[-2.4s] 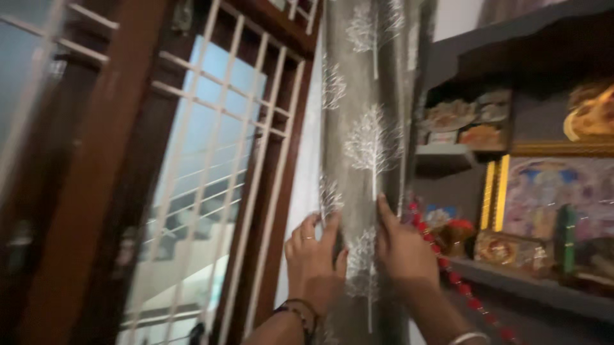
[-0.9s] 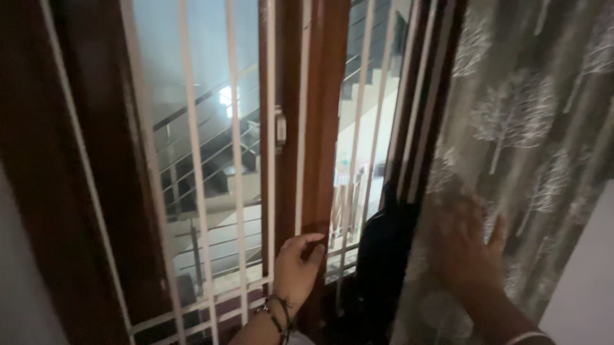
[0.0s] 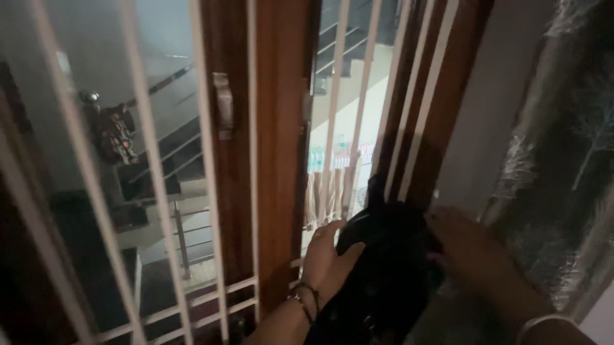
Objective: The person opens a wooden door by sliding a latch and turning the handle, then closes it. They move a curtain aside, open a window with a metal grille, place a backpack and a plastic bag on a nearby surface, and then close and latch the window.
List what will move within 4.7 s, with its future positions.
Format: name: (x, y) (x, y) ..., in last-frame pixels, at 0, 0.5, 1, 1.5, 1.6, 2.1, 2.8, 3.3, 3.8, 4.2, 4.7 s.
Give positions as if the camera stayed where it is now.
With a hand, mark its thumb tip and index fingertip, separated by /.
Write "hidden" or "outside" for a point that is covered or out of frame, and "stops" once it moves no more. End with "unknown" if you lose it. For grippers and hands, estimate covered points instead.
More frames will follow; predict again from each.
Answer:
grey-green tree-print curtain: (547, 182) (519, 204) outside stops
black backpack: (382, 273) (361, 294) (372, 310) (408, 340) outside outside outside outside outside outside outside
left hand: (360, 247)/(342, 225) (354, 263)/(336, 224) (336, 298)/(334, 252) (374, 287)/(369, 248) (388, 290)/(383, 249) outside/(519, 323) outside outside outside outside outside
right hand: (432, 258)/(427, 215) (393, 263)/(383, 217) (410, 250)/(395, 218) (457, 270)/(450, 263) (485, 279)/(474, 266) outside unknown

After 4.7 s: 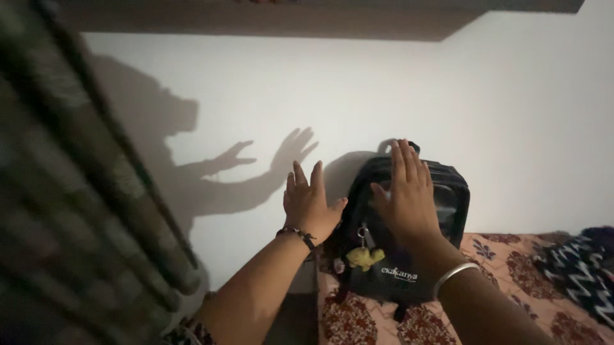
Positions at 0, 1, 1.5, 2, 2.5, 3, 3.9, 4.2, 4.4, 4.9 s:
white and red plastic bag: hidden hidden hidden hidden hidden hidden (372, 331) (397, 310) (398, 322) (404, 312)
left hand: (343, 201)/(316, 160) outside unknown

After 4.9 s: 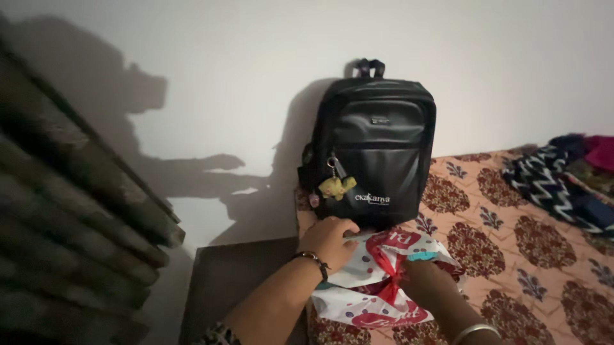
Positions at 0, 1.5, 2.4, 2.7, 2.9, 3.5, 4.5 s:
right hand: (398, 281)/(404, 273) outside outside outside outside outside outside

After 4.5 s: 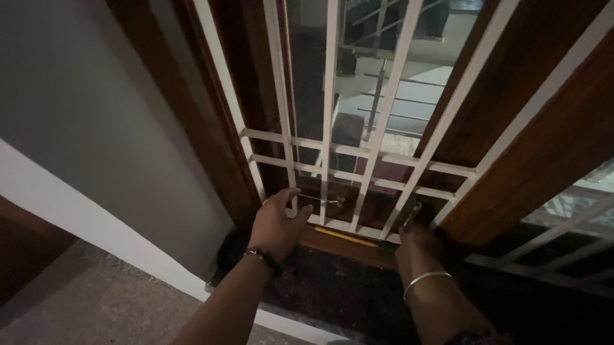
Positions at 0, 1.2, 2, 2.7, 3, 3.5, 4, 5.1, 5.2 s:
left hand: (310, 209)/(295, 190) (306, 203)/(295, 185) (307, 203)/(296, 186) (309, 202)/(298, 185) (309, 199)/(302, 182) (334, 198)/(328, 182) (366, 189)/(363, 173) outside outside
right hand: (406, 246)/(405, 234) (397, 233)/(400, 227) (401, 229)/(402, 223) (405, 228)/(404, 222) (410, 227)/(408, 221) (429, 218)/(429, 216) (463, 203)/(456, 200) outside unknown

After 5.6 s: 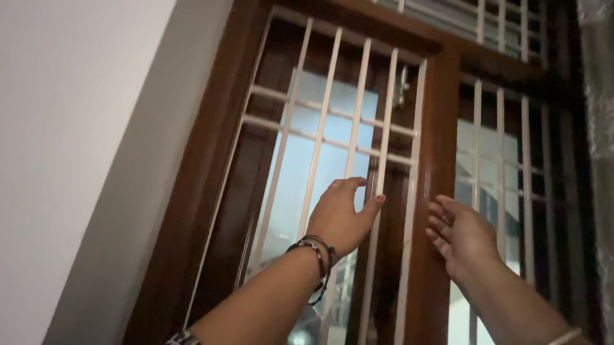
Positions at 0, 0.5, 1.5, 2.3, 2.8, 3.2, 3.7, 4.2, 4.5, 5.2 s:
metal slide bolt: (402, 86) (402, 86) (402, 86) (348, 53) (350, 53) (352, 54) (356, 55) (359, 57) (358, 58) (375, 65)
left hand: (382, 197)/(363, 182) (350, 109)/(337, 102) (332, 49)/(327, 42) (323, 55)/(332, 35) (316, 64)/(332, 47) (321, 66)/(334, 46) (332, 76)/(335, 50) (329, 76)/(337, 52) (326, 77)/(334, 55) (319, 106)/(327, 85)
right hand: (449, 200)/(437, 198) (408, 111)/(402, 113) (364, 50)/(362, 47) (356, 58)/(355, 52) (362, 58)/(360, 53) (360, 57)/(361, 53) (363, 61)/(362, 56) (366, 62)/(366, 58) (363, 65)/(361, 58) (361, 102)/(370, 76)

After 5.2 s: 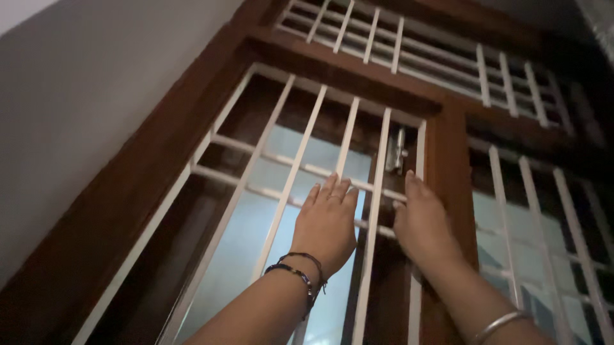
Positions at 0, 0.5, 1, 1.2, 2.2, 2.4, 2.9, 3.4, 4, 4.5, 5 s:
wood-framed glass window shutter: (283, 244) (283, 244) (283, 244) (283, 244) (283, 244) outside outside outside outside hidden hidden
left hand: (342, 217)/(353, 189) (372, 278)/(365, 250) outside/(369, 312) outside outside outside outside outside outside unknown
right hand: (402, 208)/(412, 174) (407, 267)/(422, 230) (427, 343)/(443, 297) outside/(446, 332) outside outside outside outside outside unknown

